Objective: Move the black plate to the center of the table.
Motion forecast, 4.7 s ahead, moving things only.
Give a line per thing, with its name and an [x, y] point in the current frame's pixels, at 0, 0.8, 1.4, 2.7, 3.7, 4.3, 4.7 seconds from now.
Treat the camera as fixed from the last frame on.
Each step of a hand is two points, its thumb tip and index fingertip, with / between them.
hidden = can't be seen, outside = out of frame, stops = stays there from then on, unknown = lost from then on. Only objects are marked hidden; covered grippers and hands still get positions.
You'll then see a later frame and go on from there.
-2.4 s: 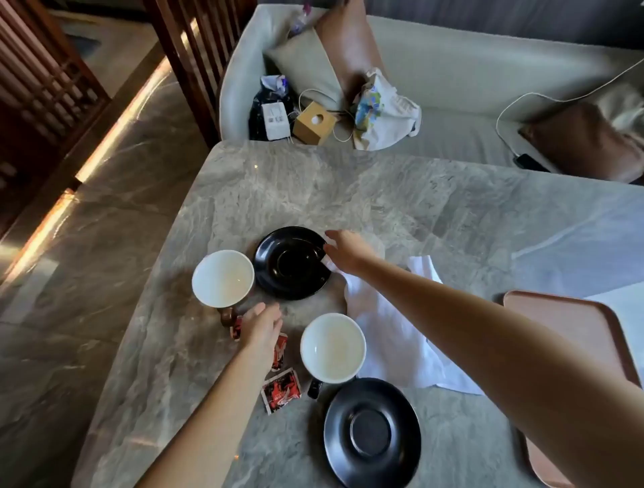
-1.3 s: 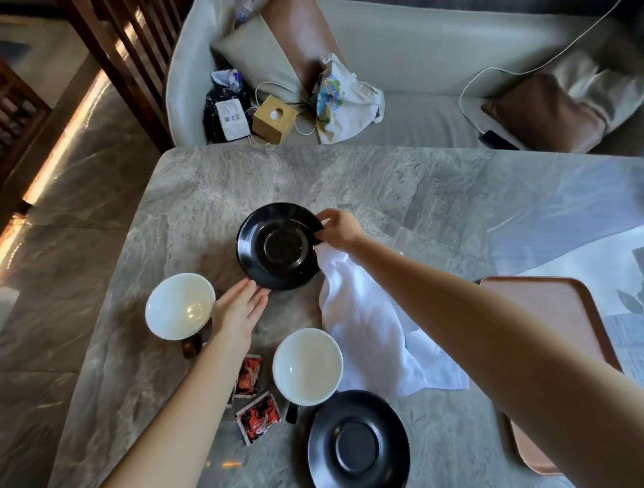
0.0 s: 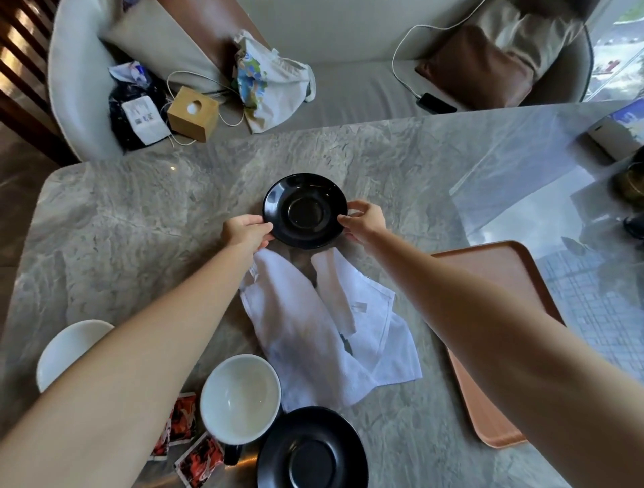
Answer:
black saucer: [312, 460] [312, 460] [312, 460] outside outside outside outside
left hand: [271, 226]/[263, 218] [270, 231]/[262, 226] [260, 293]/[244, 265] outside outside outside outside
right hand: [336, 218]/[340, 208] [336, 222]/[341, 211] [365, 281]/[374, 265] [407, 480]/[390, 460] [422, 472]/[404, 451] [425, 473]/[410, 452] [426, 454]/[419, 445]

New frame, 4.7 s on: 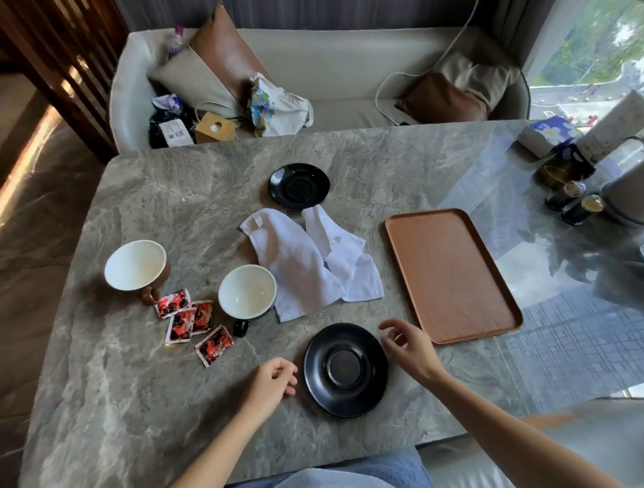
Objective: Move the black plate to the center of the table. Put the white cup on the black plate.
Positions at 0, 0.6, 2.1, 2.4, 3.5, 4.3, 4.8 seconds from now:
black cup with white interior: [248, 293] [247, 293] [314, 326] [336, 348] [350, 362] stops
left hand: [290, 367]/[296, 374] [242, 321]/[237, 322] [289, 345]/[279, 355] [309, 364]/[297, 371] [323, 374]/[314, 374] [322, 370]/[311, 359] [320, 369]/[310, 350]
right hand: [383, 340]/[378, 332] [262, 280]/[254, 261] [336, 330]/[325, 308] [358, 355]/[350, 331] [374, 372]/[367, 346] [372, 357]/[367, 345] [370, 361]/[367, 351]

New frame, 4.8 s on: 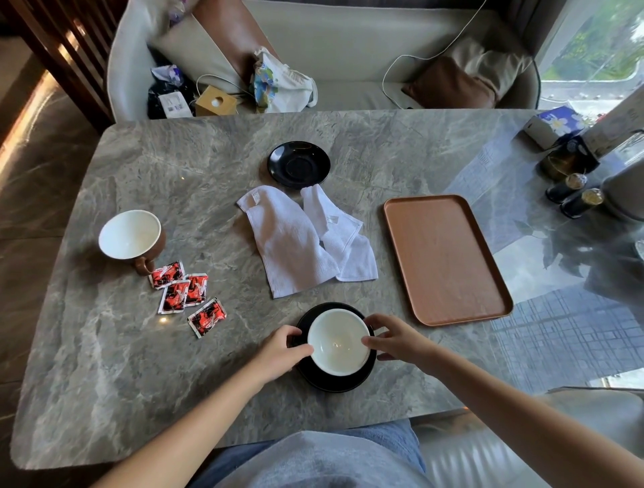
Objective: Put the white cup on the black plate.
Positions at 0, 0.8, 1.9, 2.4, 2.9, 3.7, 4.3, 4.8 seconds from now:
brown cup with white interior: [131, 235] [131, 235] [171, 188] [290, 142] [305, 148] [300, 153] stops
left hand: [311, 344]/[302, 327] [134, 266]/[133, 270] [155, 223]/[158, 221] [263, 154]/[264, 158] [279, 155]/[280, 157] [280, 151]/[267, 157] stops
right hand: [361, 339]/[358, 329] [182, 240]/[186, 234] [195, 199]/[188, 185] [306, 151]/[304, 147] [318, 153]/[320, 155] [317, 150]/[322, 152] [321, 151]/[324, 158] [322, 149]/[325, 159]

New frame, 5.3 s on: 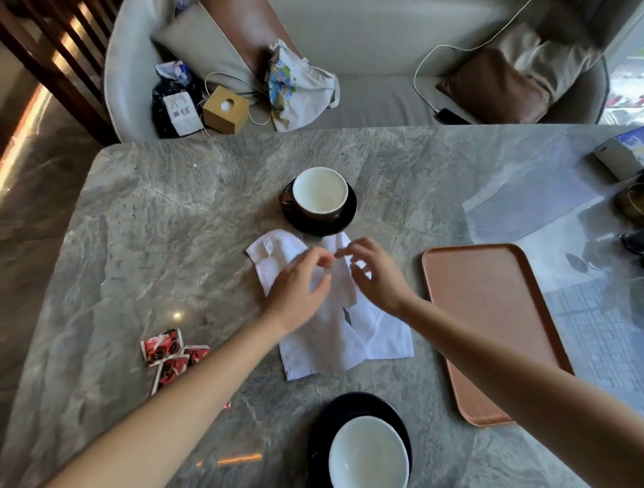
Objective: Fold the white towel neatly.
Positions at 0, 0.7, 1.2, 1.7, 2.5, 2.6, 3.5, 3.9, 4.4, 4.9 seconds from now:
white towel: [375, 317] [375, 329] [365, 261] [179, 269] [168, 382] [183, 387] [189, 363] stops
white towel: [314, 322] [314, 322] [314, 322] [314, 322] [314, 322] [314, 322] [314, 322] [314, 322] [316, 294] [336, 299]
left hand: [327, 273]/[333, 263] [343, 305]/[348, 308] [226, 223]/[241, 233] outside [20, 450]/[30, 440] [56, 467]/[66, 461] [60, 390]/[54, 425] [69, 393]/[71, 423] [79, 402]/[60, 403] [147, 393]/[122, 370]
right hand: [358, 267]/[334, 255] [358, 321]/[362, 305] [477, 214]/[479, 207] [293, 149]/[282, 176] [238, 326]/[242, 332] [251, 344]/[254, 349] [240, 286]/[257, 299] [237, 286]/[249, 290] [273, 269]/[274, 276] [220, 344]/[214, 306]

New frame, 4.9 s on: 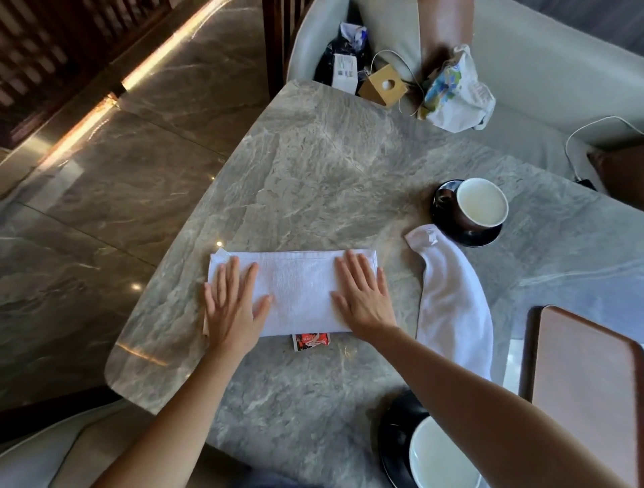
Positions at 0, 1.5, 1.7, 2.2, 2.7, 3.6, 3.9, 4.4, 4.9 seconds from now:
white towel: [294, 292] [314, 284] [297, 253] [364, 133] [421, 161] [384, 311] [380, 293] [367, 284] [368, 284]
left hand: [267, 297]/[251, 268] [346, 237]/[342, 225] [320, 205]/[320, 189] outside [417, 70]/[412, 70] [353, 335]/[355, 325] [350, 263]/[351, 265] [337, 245]/[332, 251] [385, 286]/[392, 254]
right hand: [336, 290]/[344, 256] [377, 289]/[385, 289] [369, 255]/[373, 241] outside/[531, 2] [538, 78]/[538, 73] [430, 327]/[428, 329] [421, 256]/[421, 262] [406, 242]/[399, 242] [407, 256]/[409, 248]

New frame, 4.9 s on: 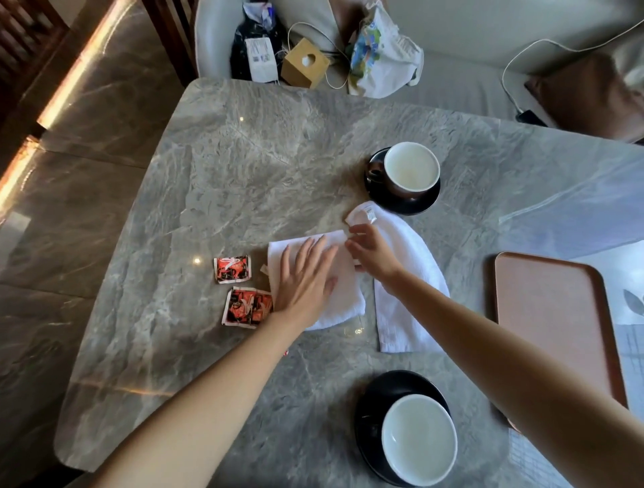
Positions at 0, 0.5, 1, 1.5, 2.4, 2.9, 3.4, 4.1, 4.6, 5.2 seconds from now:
white towel: [316, 281] [317, 283] [318, 282] [316, 283] [315, 282] [331, 296] [339, 313] [336, 314] stops
left hand: [333, 278]/[333, 244] [340, 279]/[331, 246] [335, 280]/[329, 246] [317, 283]/[296, 254] [319, 341]/[311, 303] [302, 323]/[309, 309] [306, 297]/[300, 292] [303, 298]/[301, 287] [322, 324]/[326, 283] [323, 328]/[328, 285]
right hand: [347, 242]/[350, 232] [362, 314]/[360, 295] [372, 280]/[363, 264] [325, 280]/[337, 243] [360, 319]/[350, 297] [377, 308]/[375, 299] [382, 299]/[378, 296] [373, 303]/[370, 298] [347, 335]/[343, 291] [349, 332]/[345, 289]

